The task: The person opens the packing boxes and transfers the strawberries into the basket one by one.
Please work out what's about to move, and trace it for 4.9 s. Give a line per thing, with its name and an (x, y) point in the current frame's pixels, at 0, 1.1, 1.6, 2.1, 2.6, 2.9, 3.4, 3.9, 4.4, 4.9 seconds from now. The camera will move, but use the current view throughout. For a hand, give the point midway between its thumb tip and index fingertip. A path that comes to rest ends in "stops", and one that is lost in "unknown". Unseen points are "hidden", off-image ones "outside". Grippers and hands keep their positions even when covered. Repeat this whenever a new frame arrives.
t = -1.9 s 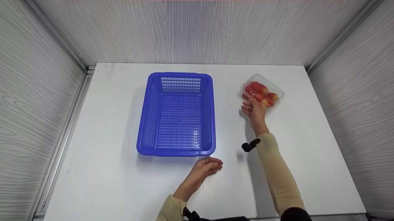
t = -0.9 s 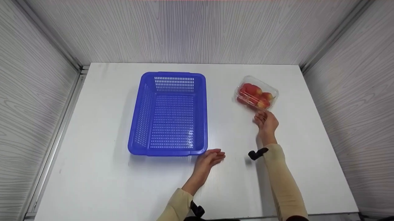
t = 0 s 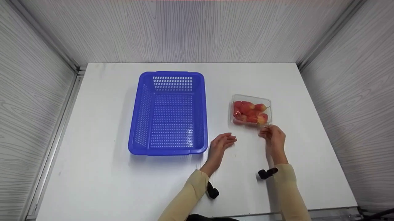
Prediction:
left hand: (226, 132) (231, 125) (230, 125) (231, 125) (230, 124) (230, 124) (230, 124) (231, 124) stops
right hand: (264, 123) (239, 124) (230, 124) (231, 124) (231, 124) (231, 123) (233, 118) (235, 117) (236, 115) (240, 107)

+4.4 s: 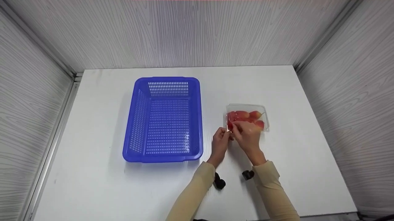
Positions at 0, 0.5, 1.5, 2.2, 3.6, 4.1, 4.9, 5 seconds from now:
clear plastic clamshell box: (246, 119) (249, 119) (249, 109) (246, 112) stops
left hand: (227, 129) (227, 132) (228, 132) (229, 131) (227, 148) (205, 162) (127, 126) (127, 127)
right hand: (232, 120) (235, 112) (221, 85) (222, 91) (237, 113) (237, 117) stops

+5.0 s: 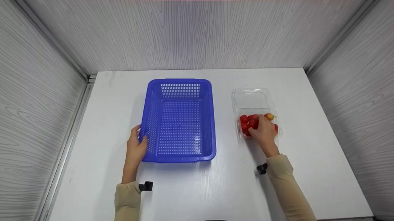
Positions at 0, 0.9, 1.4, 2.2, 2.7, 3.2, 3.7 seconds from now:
red strawberry: (254, 122) (254, 119) (253, 114) (246, 100) (220, 85) (202, 88) (187, 92)
right hand: (250, 120) (250, 115) (250, 110) (241, 96) (216, 82) (198, 85) (182, 89)

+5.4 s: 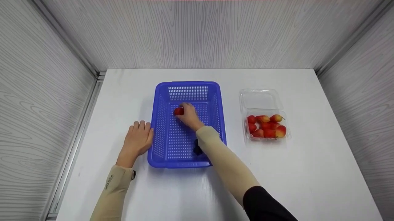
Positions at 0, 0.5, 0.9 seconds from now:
right hand: (176, 108) (175, 105) (187, 92)

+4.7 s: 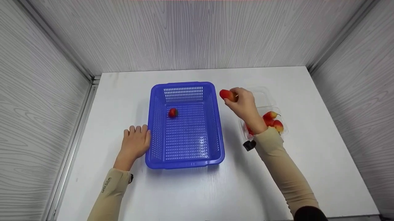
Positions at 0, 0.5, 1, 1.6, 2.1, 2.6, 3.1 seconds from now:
red and yellow fruit: (228, 95) (200, 95) (188, 103) (186, 110) stops
right hand: (224, 93) (198, 93) (187, 102) (184, 108) (183, 109) (182, 108) (187, 96)

